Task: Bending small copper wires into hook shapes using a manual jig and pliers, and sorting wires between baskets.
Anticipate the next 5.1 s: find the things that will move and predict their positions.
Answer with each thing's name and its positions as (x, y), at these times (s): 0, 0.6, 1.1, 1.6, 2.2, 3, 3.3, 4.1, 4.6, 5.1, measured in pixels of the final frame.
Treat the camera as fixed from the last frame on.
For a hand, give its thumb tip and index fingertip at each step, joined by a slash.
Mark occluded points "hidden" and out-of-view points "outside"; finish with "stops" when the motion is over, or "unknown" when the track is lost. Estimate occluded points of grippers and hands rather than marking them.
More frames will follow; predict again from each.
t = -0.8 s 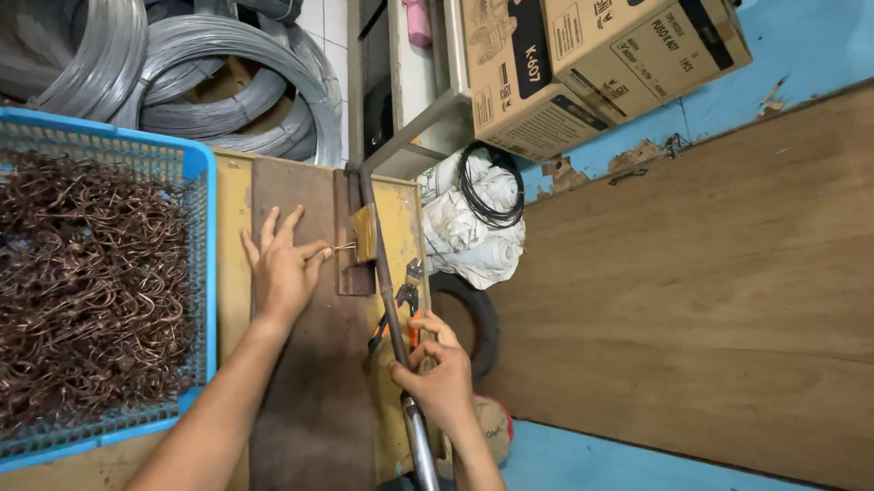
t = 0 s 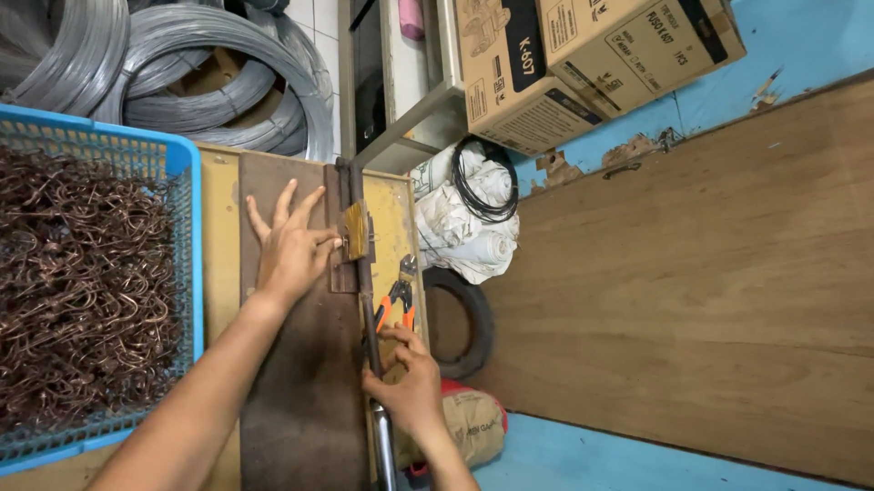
left hand: (340, 244)/(340, 238) (341, 242)/(341, 240) (342, 245)/(343, 241) (348, 248)/(335, 257) (342, 241)/(338, 242) (339, 238)/(339, 235) (336, 235)/(342, 234) (336, 238)/(339, 237) stops
right hand: (367, 371)/(384, 379) (381, 325)/(349, 380) (381, 321)/(367, 382) (377, 322)/(355, 380) (357, 320)/(332, 377) (371, 327)/(347, 382) (365, 326)/(341, 384) (369, 327)/(345, 382) (350, 348)/(370, 349) (366, 343)/(383, 350)

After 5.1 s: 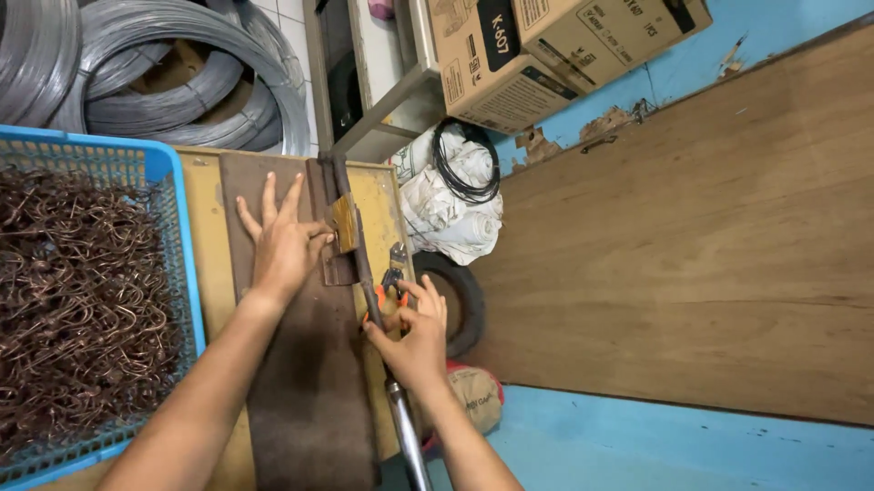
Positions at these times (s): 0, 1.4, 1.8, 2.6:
metal bending jig lever: (378, 327) (363, 331) stops
small copper wire piece: (335, 236) (333, 281) (342, 291) hidden
left hand: (328, 240)/(329, 234) (320, 286)/(318, 281) (334, 299)/(331, 295) (17, 332)/(11, 321)
right hand: (368, 328)/(385, 333) (357, 336)/(369, 334) (374, 311)/(387, 296) (82, 296)/(88, 291)

